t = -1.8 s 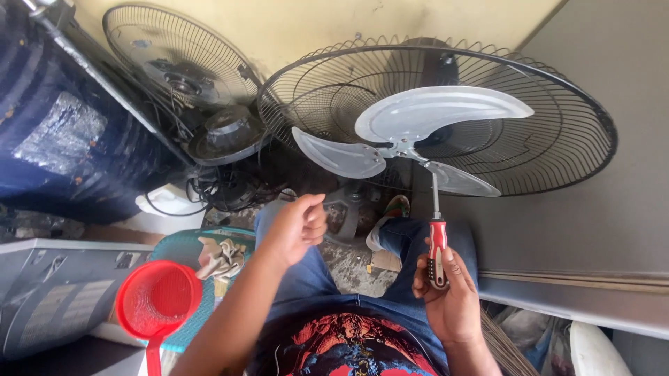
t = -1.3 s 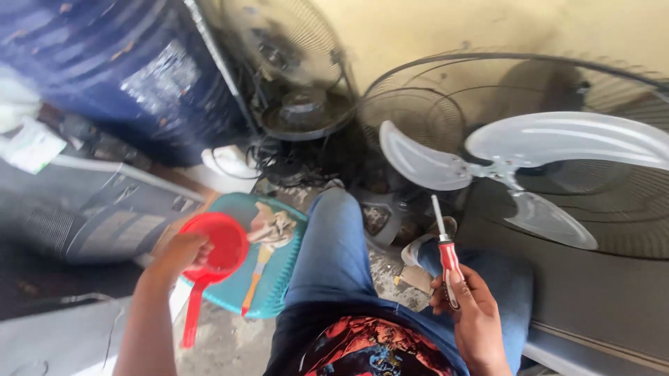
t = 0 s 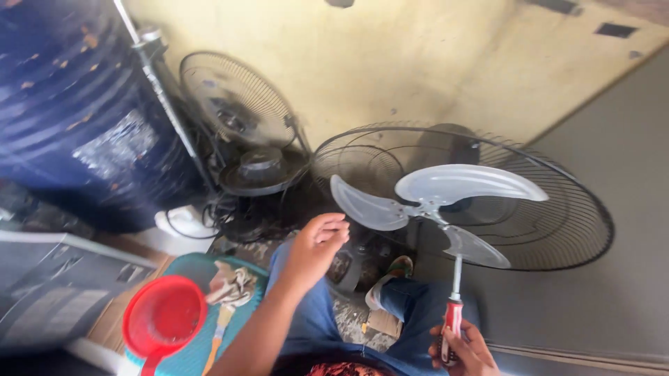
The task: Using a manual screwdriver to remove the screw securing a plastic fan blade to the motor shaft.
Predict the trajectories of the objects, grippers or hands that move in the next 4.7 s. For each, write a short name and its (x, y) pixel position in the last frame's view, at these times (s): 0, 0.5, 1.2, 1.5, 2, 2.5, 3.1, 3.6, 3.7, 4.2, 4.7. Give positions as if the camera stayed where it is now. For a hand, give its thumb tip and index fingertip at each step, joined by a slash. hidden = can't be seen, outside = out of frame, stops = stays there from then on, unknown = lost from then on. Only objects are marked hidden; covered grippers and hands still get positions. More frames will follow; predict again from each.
red and white flag-pattern screwdriver: (454, 308) (450, 276) (439, 265) (440, 264) (455, 269) (460, 268) (448, 261) stops
left hand: (345, 234)/(344, 220) (433, 200)/(424, 191) (412, 193)/(416, 205) (412, 192)/(431, 188) (413, 189)/(407, 209) (408, 186)/(457, 203) (424, 195)/(449, 203) (429, 200)/(431, 201) (429, 201)/(431, 202) (418, 203)/(438, 208) (423, 207)/(447, 204)
right hand: (449, 330)/(446, 321) (450, 293)/(438, 288) (443, 282)/(431, 279) (445, 283)/(434, 279) (457, 289)/(446, 283) (462, 289)/(451, 284) (450, 287)/(447, 280) stops

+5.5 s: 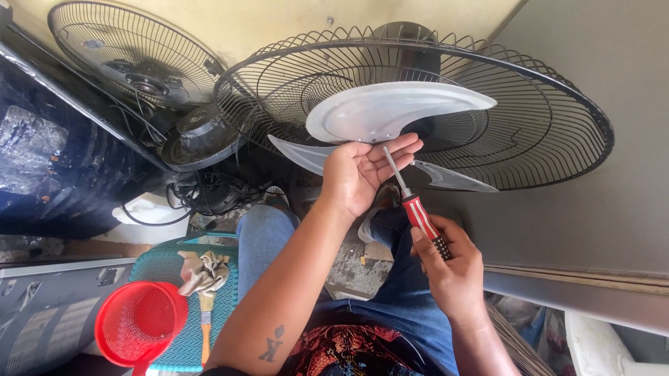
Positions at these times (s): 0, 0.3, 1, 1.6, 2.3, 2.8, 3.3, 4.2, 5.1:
left hand: (374, 151)/(405, 143) (382, 152)/(410, 142) (381, 152)/(412, 148) (382, 152)/(413, 144) (382, 151)/(413, 142) (381, 153)/(412, 142) (382, 154)/(415, 144) (384, 160)/(419, 150) (390, 161)/(422, 146)
right hand: (417, 232)/(417, 222) (418, 232)/(418, 223) (417, 228)/(406, 226) (420, 228)/(404, 223) (420, 228)/(404, 223) (417, 228)/(403, 222) (417, 220)/(387, 224) (413, 220)/(384, 218) (431, 235)/(397, 216)

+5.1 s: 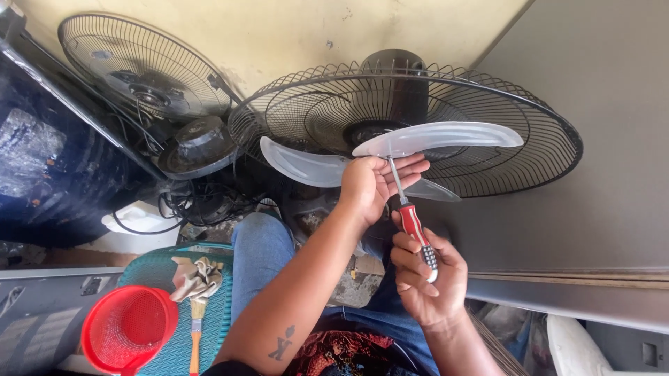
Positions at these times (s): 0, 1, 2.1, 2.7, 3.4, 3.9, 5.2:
right hand: (425, 235)/(394, 218) (407, 221)/(382, 218) (399, 242)/(413, 224) (409, 242)/(424, 224) (395, 260)/(415, 223) (412, 242)/(417, 216) (439, 236)/(415, 217)

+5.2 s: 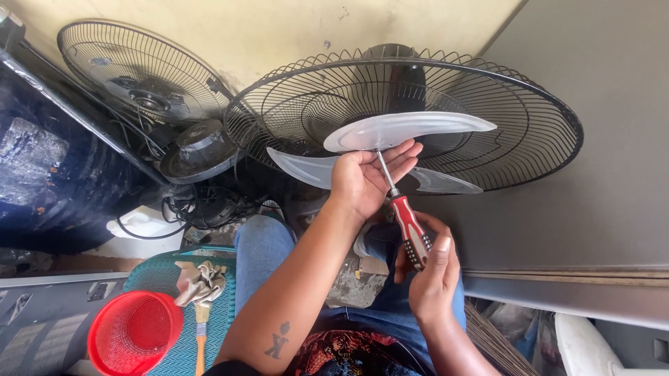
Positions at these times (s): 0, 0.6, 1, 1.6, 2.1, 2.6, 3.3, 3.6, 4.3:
left hand: (378, 159)/(404, 150) (379, 158)/(407, 151) (374, 150)/(391, 145) (371, 149)/(393, 142) (378, 152)/(398, 146) (376, 151)/(399, 145) (377, 153)/(396, 147) (377, 152)/(395, 149) (375, 152)/(391, 150)
right hand: (438, 238)/(414, 217) (419, 234)/(416, 221) (415, 233)/(420, 221) (397, 237)/(398, 224) (404, 238)/(430, 216) (391, 241)/(415, 222) (425, 253)/(419, 221) (401, 241)/(415, 222) (401, 244)/(410, 227)

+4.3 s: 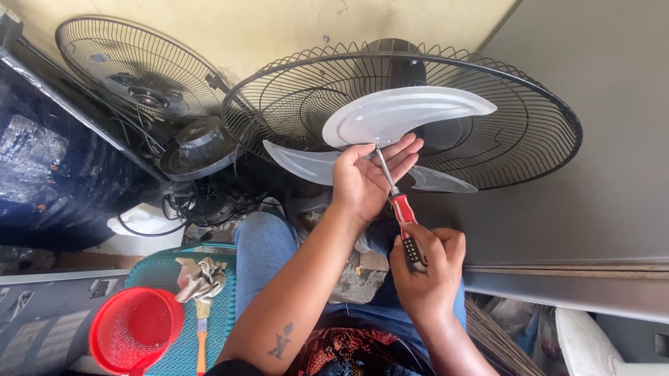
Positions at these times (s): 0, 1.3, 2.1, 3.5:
left hand: (374, 147)/(390, 145) (376, 152)/(406, 146) (374, 152)/(405, 145) (369, 148)/(395, 139)
right hand: (400, 239)/(409, 222) (415, 236)/(424, 215) (407, 239)/(422, 218) (399, 245)/(421, 227)

